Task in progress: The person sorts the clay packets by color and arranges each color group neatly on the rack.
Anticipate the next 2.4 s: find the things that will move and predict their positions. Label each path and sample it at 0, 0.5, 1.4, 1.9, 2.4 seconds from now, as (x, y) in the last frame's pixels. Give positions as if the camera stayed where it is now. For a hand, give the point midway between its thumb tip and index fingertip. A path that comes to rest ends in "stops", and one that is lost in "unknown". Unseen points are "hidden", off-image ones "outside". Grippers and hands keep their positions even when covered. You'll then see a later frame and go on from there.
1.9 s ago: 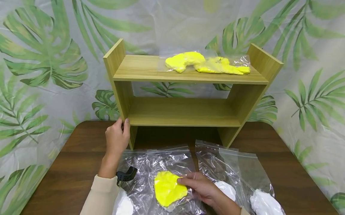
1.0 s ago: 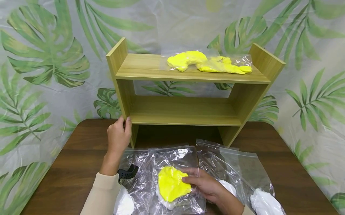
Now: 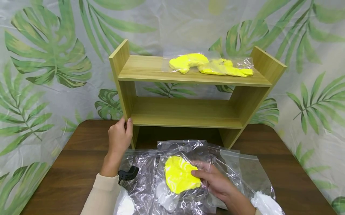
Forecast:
yellow clay in clear zip bag: (181, 174) (186, 169) (193, 156) (191, 143) (188, 116)
right hand: (193, 167) (197, 164) (206, 151) (205, 137) (203, 110)

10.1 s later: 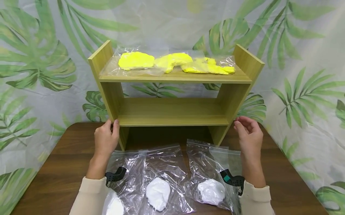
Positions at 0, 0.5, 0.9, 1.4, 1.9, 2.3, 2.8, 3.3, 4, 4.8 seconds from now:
left hand: (118, 126) (118, 126) (118, 126) (118, 125) (118, 126) (117, 127) (111, 148) (105, 174) (105, 191) (106, 191)
right hand: (238, 119) (232, 119) (231, 120) (230, 121) (230, 120) stops

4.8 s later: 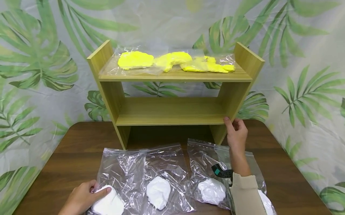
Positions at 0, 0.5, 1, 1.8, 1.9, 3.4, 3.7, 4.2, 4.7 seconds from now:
white clay in clear zip bag: (108, 201) (108, 202) (106, 200) (109, 197) (109, 197) (146, 151) (146, 131) (146, 121) (146, 117)
left hand: (107, 189) (108, 190) (109, 185) (108, 184) (108, 183) (144, 134) (145, 116) (145, 111) (142, 106)

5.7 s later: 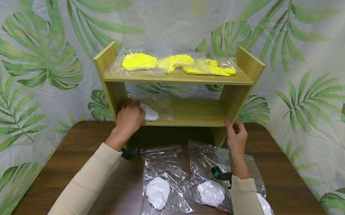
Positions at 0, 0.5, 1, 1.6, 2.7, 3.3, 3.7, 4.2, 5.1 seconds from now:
white clay in clear zip bag: (148, 113) (147, 111) (146, 111) (141, 110) stops
white clay in clear zip bag: (158, 193) (158, 193) (158, 193) (158, 193) (158, 193) (157, 192) (158, 191) (154, 185) (151, 182)
left hand: (142, 107) (143, 106) (142, 100) (141, 114) (145, 158) (147, 178) (152, 177) (151, 173) (148, 173)

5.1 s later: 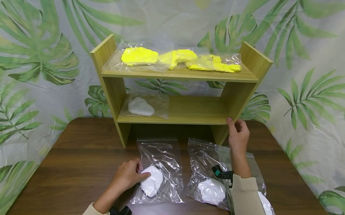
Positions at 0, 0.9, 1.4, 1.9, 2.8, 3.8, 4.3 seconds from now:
white clay in clear zip bag: (151, 181) (148, 173) (148, 172) (147, 169) (150, 167) (158, 175) (161, 175)
left hand: (148, 172) (148, 164) (149, 163) (150, 158) (152, 155) (158, 165) (159, 163)

